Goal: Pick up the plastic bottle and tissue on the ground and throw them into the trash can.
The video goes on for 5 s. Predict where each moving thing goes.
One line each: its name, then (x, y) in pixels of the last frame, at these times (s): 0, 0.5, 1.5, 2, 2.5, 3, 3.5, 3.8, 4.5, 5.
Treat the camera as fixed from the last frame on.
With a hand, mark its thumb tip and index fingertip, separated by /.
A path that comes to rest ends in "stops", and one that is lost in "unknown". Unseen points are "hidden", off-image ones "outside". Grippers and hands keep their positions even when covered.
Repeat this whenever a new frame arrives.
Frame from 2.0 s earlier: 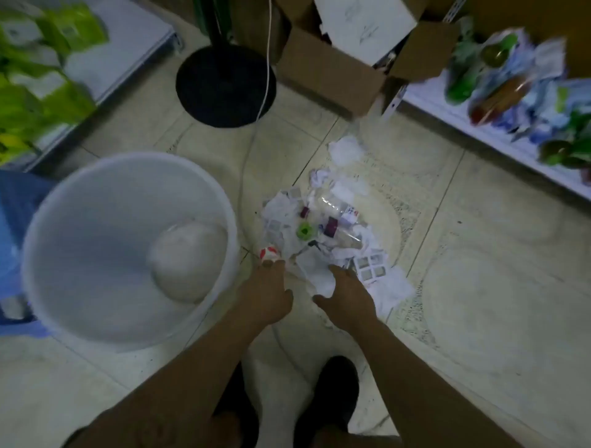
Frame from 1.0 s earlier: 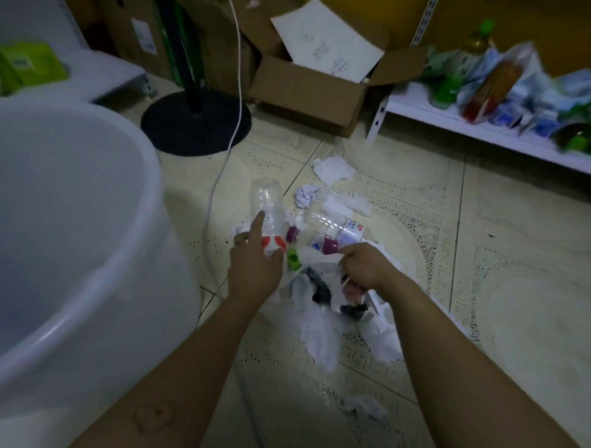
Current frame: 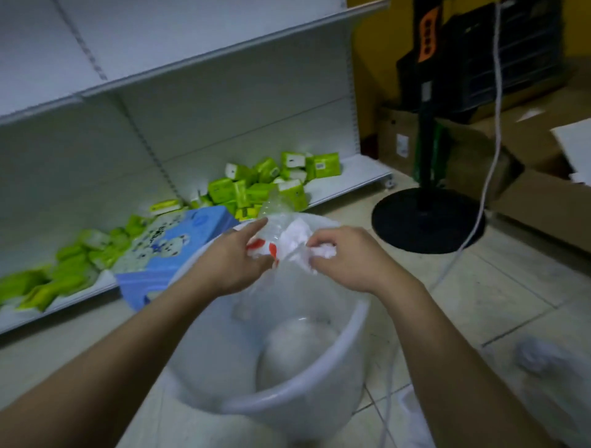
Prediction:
clear bottle with red label: (263, 251) (246, 352) stops
white tissue: (303, 242) (303, 329) (303, 329) (303, 329) (303, 329) hidden hidden hidden hidden hidden
clear bottle with purple label: outside outside outside (539, 436) (429, 246) (274, 340) stops
white tissue: hidden hidden (441, 445) (433, 427) (333, 291) hidden hidden hidden hidden hidden
black and silver wrapper: outside outside outside outside outside outside outside outside outside (529, 386)
left hand: (272, 255)/(267, 215) (477, 313)/(483, 278) (426, 446)/outside (418, 392)/(438, 395) (311, 293)/(331, 252) (301, 299)/(302, 258) outside outside outside (507, 366)/(490, 364)
right hand: (309, 258)/(304, 251) (460, 306)/(460, 272) outside outside (421, 281)/(438, 243) (349, 261)/(370, 234) outside outside outside outside/(563, 410)

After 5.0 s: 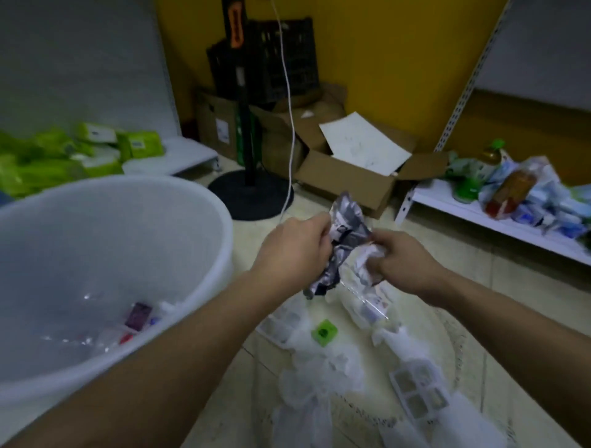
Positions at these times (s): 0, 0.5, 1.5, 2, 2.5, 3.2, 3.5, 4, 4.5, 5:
black and silver wrapper: (339, 240) (94, 221) hidden hidden hidden hidden hidden hidden hidden hidden
white tissue: (368, 263) (144, 231) hidden hidden hidden hidden hidden hidden hidden hidden
small green box: (324, 333) (324, 333) (324, 333) (317, 333) (331, 327) (339, 271) (318, 219) (161, 298) hidden hidden
white tissue: hidden hidden (312, 371) (299, 383) (290, 366) (309, 278) (256, 216) (168, 299) stops
left hand: (329, 229)/(320, 233) (91, 203)/(76, 198) (312, 382)/(309, 359) (293, 396)/(291, 371) (297, 366)/(291, 365) (300, 274)/(306, 271) (246, 204)/(252, 186) (111, 229)/(92, 217) (321, 296)/(318, 278) (290, 348)/(286, 333)
right hand: (372, 262)/(353, 250) (153, 243)/(146, 228) (363, 345)/(351, 320) (331, 345)/(310, 320) (334, 339)/(333, 317) (339, 284)/(336, 256) (314, 232)/(319, 210) (171, 231)/(171, 206) (343, 289)/(336, 264) (333, 357)/(324, 342)

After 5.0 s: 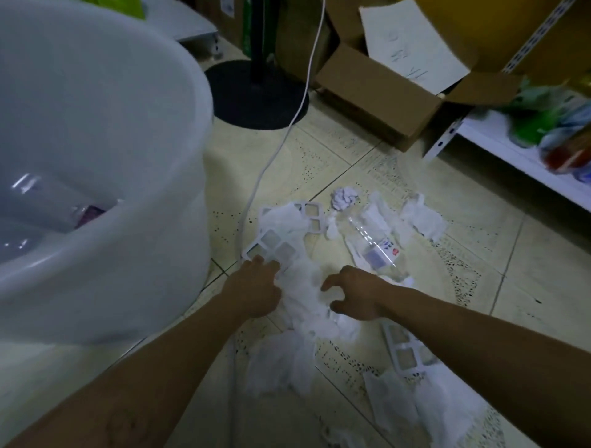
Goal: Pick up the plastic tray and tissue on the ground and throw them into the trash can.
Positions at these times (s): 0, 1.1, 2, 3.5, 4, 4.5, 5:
white plastic grid tray: (271, 251) (272, 273) (280, 241) outside outside stops
white tissue: (305, 282) (311, 275) (326, 253) outside (81, 220) hidden hidden
left hand: (280, 286)/(277, 268) (249, 292)/(256, 269) (268, 236)/(269, 242) outside outside (314, 215)/(322, 181) (294, 323)/(295, 296)
right hand: (329, 304)/(320, 285) (319, 265)/(311, 264) (349, 240)/(322, 239) (91, 60)/(52, 3) (66, 114)/(44, 93) (298, 187)/(297, 144) (363, 291)/(354, 271)

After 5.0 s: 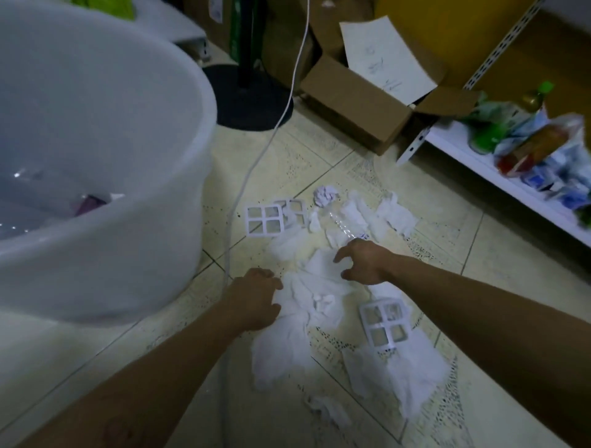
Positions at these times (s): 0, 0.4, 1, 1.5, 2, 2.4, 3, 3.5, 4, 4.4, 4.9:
white tissue: (312, 296) (303, 298) (301, 276) (309, 233) (255, 147) (95, 118) (58, 170) (58, 170) hidden hidden hidden
white tissue: (281, 349) (281, 349) (281, 349) (281, 349) (281, 349) (281, 349) (281, 349) (281, 349) (334, 347) (303, 356) (315, 294)
white tissue: (411, 371) (411, 371) (411, 371) (411, 371) (411, 371) (411, 371) (411, 371) (411, 371) (413, 360) (378, 370) (355, 328)
left hand: (282, 303)/(282, 281) (280, 308)/(281, 300) (266, 262)/(261, 266) (266, 217)/(276, 221) (205, 77)/(225, 85) outside (250, 129)/(254, 101) (318, 286)/(318, 263) (315, 388)/(345, 356) (294, 356)/(301, 347) (333, 299)/(325, 297)
right hand: (342, 274)/(334, 258) (314, 289)/(313, 268) (326, 247)/(322, 247) (346, 210)/(331, 218) (332, 143)/(316, 146) (120, 68)/(112, 69) (279, 118)/(260, 98) (360, 263)/(349, 248) (375, 356)/(370, 335) (387, 378)/(391, 358) (371, 328)/(367, 313)

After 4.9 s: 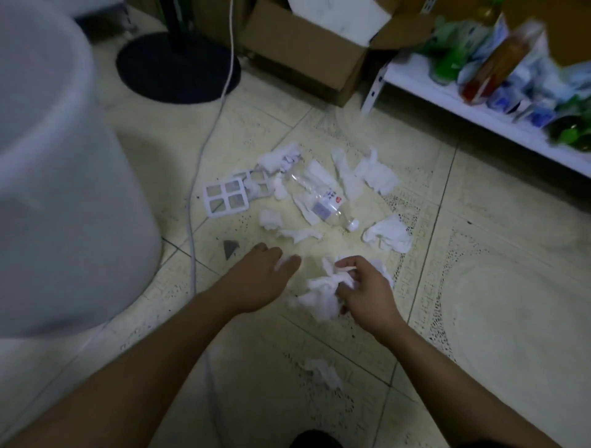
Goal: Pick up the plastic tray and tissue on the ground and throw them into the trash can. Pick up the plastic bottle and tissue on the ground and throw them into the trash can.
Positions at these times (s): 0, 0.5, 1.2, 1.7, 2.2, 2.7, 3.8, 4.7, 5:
white tissue: (282, 262) outside hidden hidden hidden hidden hidden hidden hidden
white tissue: (328, 288) outside outside hidden hidden hidden hidden hidden hidden
clear bottle with white and blue label: (321, 200) (321, 200) (321, 200) (321, 200) (321, 200) (314, 207) outside outside outside
white tissue: (388, 234) (388, 234) (388, 234) (387, 231) (386, 230) (442, 247) outside outside hidden
white tissue: hidden hidden hidden (492, 250) (492, 250) (500, 245) outside hidden hidden
left hand: (296, 263)/(291, 263) outside (41, 35)/outside (328, 208)/(327, 182) (333, 218)/(343, 184) (323, 222)/(329, 192) outside (178, 17)/outside (299, 137)/(294, 119)
right hand: (342, 284)/(335, 271) outside (175, 74)/(163, 40) (378, 224)/(381, 200) (378, 236)/(393, 216) (456, 247)/(458, 247) outside (164, 74)/(149, 62) (351, 156)/(353, 130)

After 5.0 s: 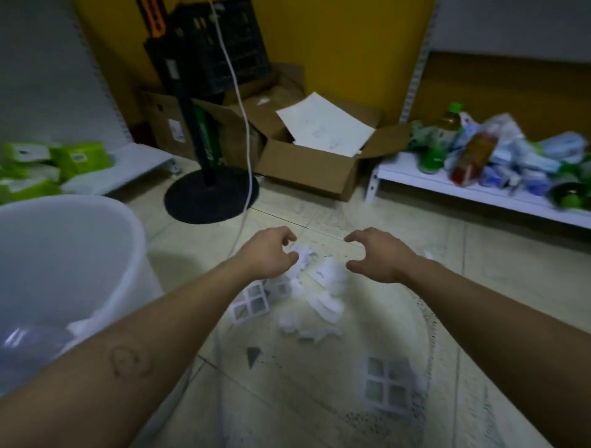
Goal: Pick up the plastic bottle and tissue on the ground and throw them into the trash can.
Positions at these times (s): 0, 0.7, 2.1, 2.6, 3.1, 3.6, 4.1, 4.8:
white plastic grid tray: (248, 302) (243, 298) (256, 270) (133, 209) outside hidden hidden hidden
white tissue: (328, 282) (323, 281) (327, 286) (212, 203) (39, 317) hidden hidden hidden
white plastic grid tray: (279, 288) (279, 288) (279, 288) (279, 288) (279, 288) (279, 288) (279, 288) (275, 302)
white tissue: (300, 259) (300, 259) (300, 259) (300, 259) (300, 259) (300, 259) (300, 259) (296, 282)
left hand: (298, 254)/(293, 237) (273, 308)/(271, 279) (256, 274)/(250, 281) (134, 196)/(116, 198) outside (213, 228)/(209, 213) (285, 304)/(278, 287) (279, 319)/(275, 292)
right hand: (346, 263)/(345, 238) (321, 313)/(321, 275) (322, 288)/(329, 286) (202, 208)/(195, 205) (57, 336)/(46, 310) (234, 232)/(229, 204) (340, 288)/(338, 263) (301, 299)/(293, 273)

